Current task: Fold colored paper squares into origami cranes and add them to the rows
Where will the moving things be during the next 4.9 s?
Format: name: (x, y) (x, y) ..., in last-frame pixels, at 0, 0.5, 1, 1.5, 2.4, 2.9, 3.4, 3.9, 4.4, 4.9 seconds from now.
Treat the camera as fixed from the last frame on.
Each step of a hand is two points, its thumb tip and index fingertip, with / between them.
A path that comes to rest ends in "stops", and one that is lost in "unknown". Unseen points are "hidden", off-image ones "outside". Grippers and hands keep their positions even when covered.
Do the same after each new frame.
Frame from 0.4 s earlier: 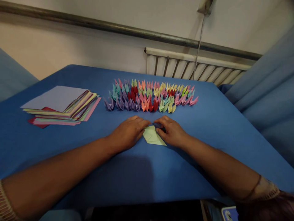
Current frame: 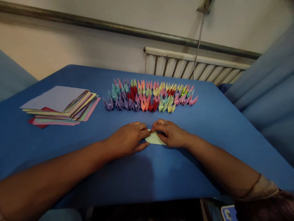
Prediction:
light green folded origami paper: (153, 137) (150, 132) (148, 132) (149, 133) (149, 132) (149, 132) (149, 132) (149, 126) (148, 116) (146, 118)
left hand: (147, 142)/(149, 139) (146, 135)/(148, 133) (146, 129)/(146, 131) (143, 130)/(148, 130) (147, 132)/(146, 132) (148, 130)/(152, 123) (147, 131)/(154, 122) (149, 129)/(147, 128) (147, 120)/(144, 120) (149, 122)/(146, 120)
right hand: (159, 135)/(150, 135) (154, 137)/(152, 131) (152, 129)/(153, 130) (155, 131)/(149, 129) (153, 129)/(157, 128) (151, 129)/(156, 123) (150, 129)/(152, 126) (151, 126)/(148, 119) (157, 115)/(161, 107) (148, 120)/(151, 123)

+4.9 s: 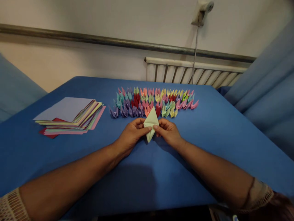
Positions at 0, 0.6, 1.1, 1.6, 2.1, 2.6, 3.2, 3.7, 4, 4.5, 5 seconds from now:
light green folded origami paper: (151, 124) (151, 124) (150, 124) (151, 124) (151, 125) (151, 125) (150, 127) (149, 122) (150, 123) (148, 122) (146, 120)
left hand: (154, 128)/(151, 125) (154, 128)/(152, 127) (153, 128)/(151, 126) (154, 129)/(151, 127) (151, 127)/(150, 128) (153, 129)/(151, 125) (151, 125)/(150, 126) (150, 125)/(149, 119) (151, 125)/(149, 118) (150, 123)/(150, 119) (147, 121)/(146, 117)
right hand: (153, 125)/(155, 128) (153, 124)/(156, 128) (153, 125)/(155, 129) (151, 126)/(154, 129) (155, 123)/(156, 129) (155, 123)/(155, 131) (153, 127)/(153, 130) (155, 122)/(156, 128) (157, 120)/(158, 129) (158, 119)/(157, 128) (153, 127)/(155, 126)

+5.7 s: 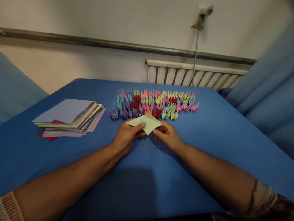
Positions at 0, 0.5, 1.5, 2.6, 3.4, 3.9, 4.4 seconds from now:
light green folded origami paper: (147, 123) (148, 123) (151, 135) (151, 133) (147, 133) (141, 125) (154, 129)
left hand: (148, 124)/(146, 119) (148, 124)/(146, 120) (154, 133)/(155, 134) (149, 125)/(152, 128) (151, 126)/(148, 125) (144, 120)/(141, 119) (147, 122)/(152, 126)
right hand: (151, 132)/(152, 128) (155, 128)/(155, 128) (150, 132)/(154, 129) (154, 126)/(157, 130) (152, 130)/(154, 128) (152, 133)/(152, 126) (155, 125)/(157, 127)

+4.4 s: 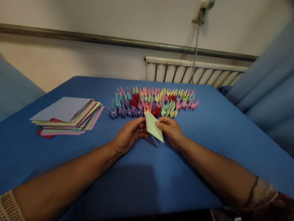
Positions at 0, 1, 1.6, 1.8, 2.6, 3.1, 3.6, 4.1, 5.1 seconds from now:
light green folded origami paper: (153, 126) (151, 127) (147, 137) (148, 137) (150, 137) stops
left hand: (146, 120)/(151, 123) (154, 128)/(150, 124) (148, 138)/(151, 129) (147, 138)/(151, 128) (151, 139)/(150, 139) (153, 142)/(151, 139) (152, 138)/(149, 140) (152, 137)/(149, 140) (152, 138)/(154, 136)
right hand: (155, 123)/(157, 125) (151, 126)/(156, 131) (152, 131)/(157, 132) (155, 134)/(156, 135) (165, 152)/(157, 143) (166, 155)/(158, 141) (165, 155)/(158, 140) (164, 155)/(158, 140) (163, 154)/(159, 140)

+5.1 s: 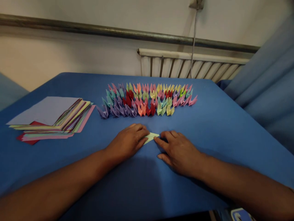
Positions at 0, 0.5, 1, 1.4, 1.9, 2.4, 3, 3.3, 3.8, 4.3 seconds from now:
left hand: (148, 139)/(150, 136) (148, 139)/(148, 140) (148, 138)/(148, 140) (148, 139)/(148, 140) (148, 138)/(148, 138) (149, 139)/(149, 138) (148, 139)/(146, 140) (148, 139)/(146, 140) (147, 140)/(147, 140) (147, 137)/(148, 137)
right hand: (159, 156)/(155, 140) (160, 154)/(159, 141) (158, 153)/(159, 138) (158, 152)/(155, 136) (157, 154)/(154, 138) (157, 153)/(152, 138) (157, 153)/(155, 138) (158, 153)/(157, 139) (154, 154)/(154, 135) (156, 146)/(151, 133)

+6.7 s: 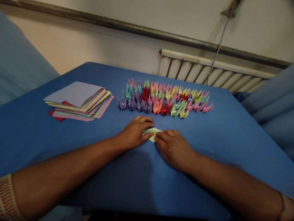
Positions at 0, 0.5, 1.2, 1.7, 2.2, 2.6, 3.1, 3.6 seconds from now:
left hand: (153, 134)/(155, 127) (152, 135)/(154, 130) (152, 139)/(156, 136) (151, 135)/(152, 136) (149, 132)/(150, 133) (151, 132)/(151, 133) (152, 132)/(152, 129) (153, 133)/(155, 131)
right hand: (158, 146)/(153, 140) (156, 147)/(152, 141) (158, 145)/(153, 141) (159, 136)/(157, 136) (158, 132)/(158, 132) (160, 131)/(159, 132) (156, 132)/(157, 130) (156, 133)/(157, 132)

